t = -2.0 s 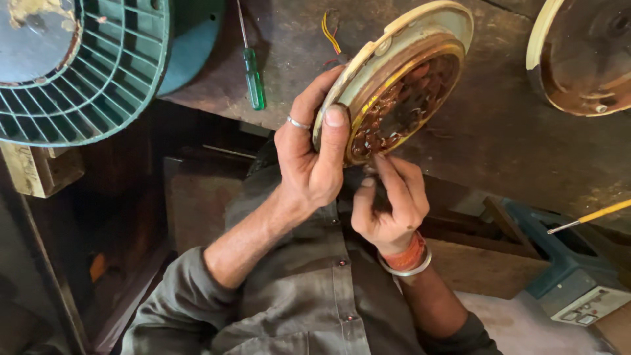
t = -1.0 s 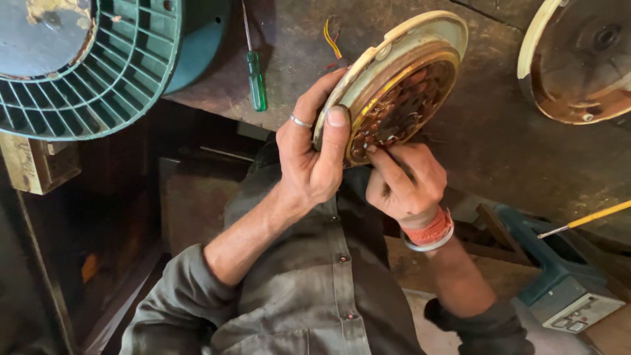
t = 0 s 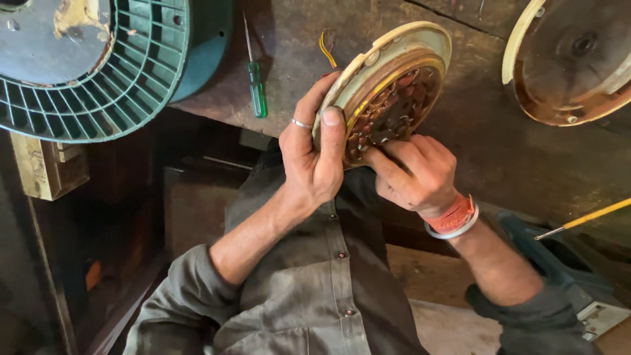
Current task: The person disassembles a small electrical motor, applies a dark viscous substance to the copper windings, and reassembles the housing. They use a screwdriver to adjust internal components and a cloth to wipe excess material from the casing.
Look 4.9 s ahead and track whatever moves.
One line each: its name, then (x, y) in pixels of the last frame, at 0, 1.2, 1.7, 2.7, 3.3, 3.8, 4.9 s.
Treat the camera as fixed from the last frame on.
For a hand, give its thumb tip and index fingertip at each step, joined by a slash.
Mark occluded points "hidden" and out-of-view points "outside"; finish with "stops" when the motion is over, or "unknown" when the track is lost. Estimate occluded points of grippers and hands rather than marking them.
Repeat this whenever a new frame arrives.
motor stator with copper windings: (386, 99) (388, 92) (388, 92) (398, 96) (398, 97) (401, 90) (405, 83)
green-handled screwdriver: (254, 75) (274, 102) (471, 198) (438, 181) (439, 183) (466, 178) (461, 153)
left hand: (332, 112)/(331, 79) (281, 123)/(278, 128) (352, 170)/(324, 136) (374, 165)/(329, 108) (375, 163)/(336, 103) (391, 145)/(347, 54) (416, 102)/(366, 56)
right hand: (384, 156)/(365, 147) (401, 181)/(408, 176) (433, 188)/(454, 175) (396, 169)/(433, 160) (401, 167)/(439, 160) (430, 157)/(469, 158) (429, 132)/(464, 133)

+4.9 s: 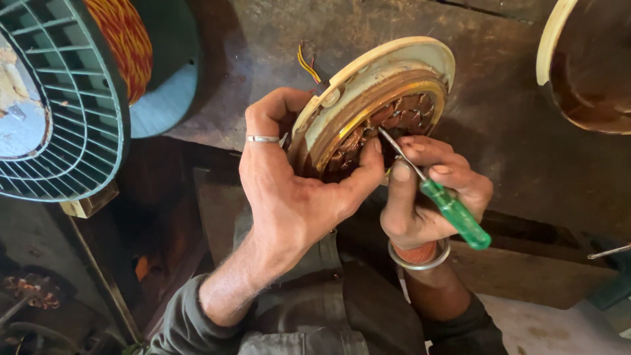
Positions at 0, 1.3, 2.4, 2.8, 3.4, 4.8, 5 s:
motor stator with copper windings: (373, 110) (374, 112) (309, 155) stops
green-handled screwdriver: (438, 193) (431, 196) (569, 174) hidden hidden hidden hidden
round cream motor cover: (594, 61) (594, 61) (594, 61) (560, 116) (601, 236) (564, 189) (569, 188)
left hand: (373, 142)/(300, 106) (377, 141)/(307, 104) (276, 202)/(246, 203) (522, 262)/(544, 235) (588, 230)/(588, 247) (447, 224)/(479, 195) (471, 237)/(496, 213)
right hand: (405, 164)/(442, 168) (402, 162)/(439, 167) (590, 160)/(620, 153) (565, 151)/(565, 136) (610, 321)/outside outside outside

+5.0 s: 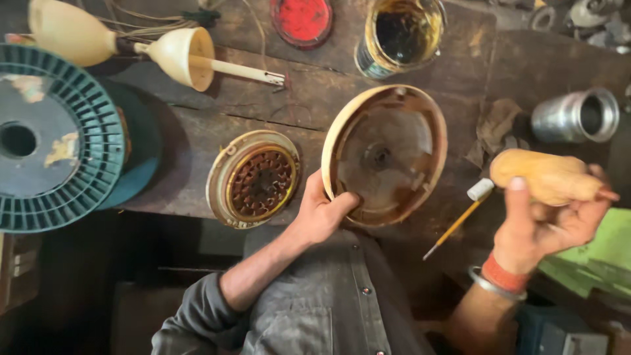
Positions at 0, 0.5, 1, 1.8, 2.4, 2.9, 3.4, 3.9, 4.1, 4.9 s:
round cream motor cover: (385, 156) (379, 171) (383, 169) (383, 171) (361, 170) (384, 196) (395, 194) (420, 195) (425, 208) (368, 180)
oil squeeze bottle with red tip: (547, 177) (420, 167) (434, 163) (435, 168) (475, 127) (474, 89) stops
left hand: (358, 197)/(363, 179) (362, 210)/(367, 183) (365, 209)/(368, 183) (369, 209)/(370, 185) (332, 195)/(334, 186) (331, 192)/(340, 178) (386, 220)/(397, 199) (383, 226)/(402, 202) (389, 238)/(425, 211) (331, 187)/(365, 188)
right hand: (508, 187)/(559, 181) (423, 185)/(413, 148) (430, 178)/(408, 153) (426, 183)/(405, 162) (463, 135)/(501, 108) (428, 141)/(474, 121) (436, 205)/(414, 172) (405, 230)/(411, 185) (411, 220)/(422, 186) (464, 191)/(444, 177)

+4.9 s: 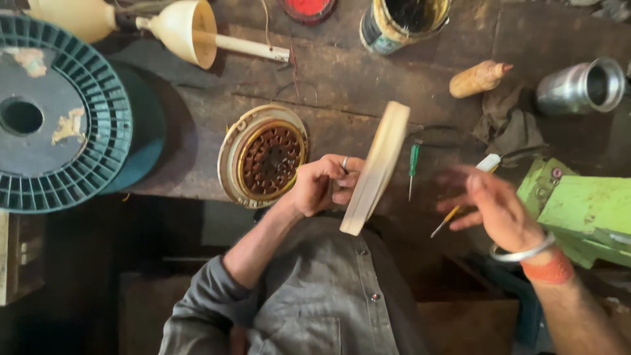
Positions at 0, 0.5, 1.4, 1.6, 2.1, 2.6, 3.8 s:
round cream motor cover: (376, 168) (361, 168) (369, 169) (347, 161) (380, 163) (377, 158) (366, 162)
open grease can: (404, 20) (404, 20) (404, 20) (404, 20) (404, 20) (404, 20) (431, 83)
left hand: (337, 175)/(372, 177) (325, 177)/(359, 181) (334, 183)/(365, 174) (313, 175)/(345, 169) (358, 177)/(383, 170) (385, 164)/(380, 124) (413, 113)/(423, 71)
right hand: (472, 181)/(451, 167) (382, 226)/(419, 142) (371, 212)/(380, 153) (426, 164)/(391, 181) (421, 207)/(411, 141) (427, 159)/(413, 151) (407, 120)/(404, 109)

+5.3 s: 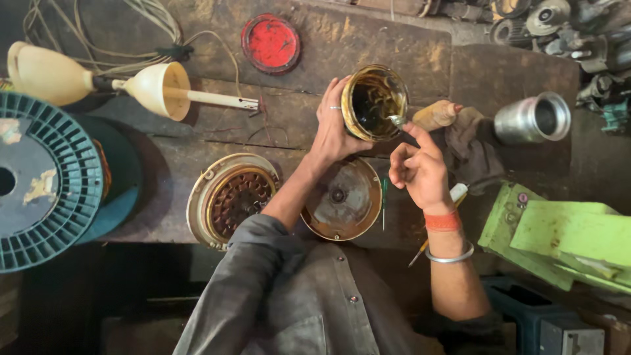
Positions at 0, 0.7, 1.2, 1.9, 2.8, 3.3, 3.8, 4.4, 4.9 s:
round cream motor cover: (341, 198) (341, 198) (341, 198) (341, 198) (351, 209) (335, 202) (338, 210) (331, 210) (319, 211)
left hand: (372, 143)/(348, 79) (376, 146)/(353, 85) (376, 146)/(353, 87) (362, 146)/(321, 99) (320, 237)/(317, 201) (309, 261)/(308, 214) (317, 275)/(309, 213) (301, 271)/(294, 209) (280, 269)/(280, 212)
right hand: (411, 158)/(401, 125) (402, 169)/(390, 156) (432, 171)/(396, 145) (425, 202)/(407, 172) (536, 214)/(545, 179) (388, 243)/(372, 218) (363, 234)/(352, 207) (343, 259)/(342, 213) (419, 182)/(419, 158)

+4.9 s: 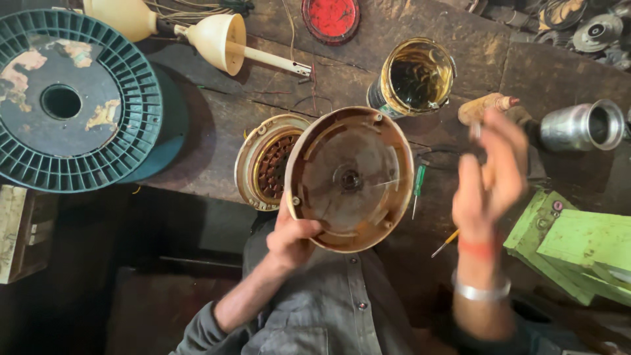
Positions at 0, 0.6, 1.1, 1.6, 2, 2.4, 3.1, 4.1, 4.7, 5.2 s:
round cream motor cover: (350, 179) (345, 185) (344, 179) (337, 172) (325, 179) (323, 180) (321, 206) (338, 171) stops
left hand: (308, 229)/(312, 174) (286, 208)/(315, 172) (316, 234)/(327, 165) (314, 229)/(321, 162) (255, 201)/(286, 153) (265, 215)/(295, 169) (248, 212)/(278, 184) (303, 232)/(301, 155) (302, 234)/(289, 143) (311, 232)/(294, 136)
right hand: (471, 157)/(474, 134) (431, 154)/(446, 127) (335, 254)/(356, 170) (336, 241)/(351, 179) (420, 201)/(425, 144) (400, 122)/(412, 91) (400, 116)/(421, 100) (360, 218)/(353, 166) (346, 220)/(357, 174) (346, 217)/(350, 165)

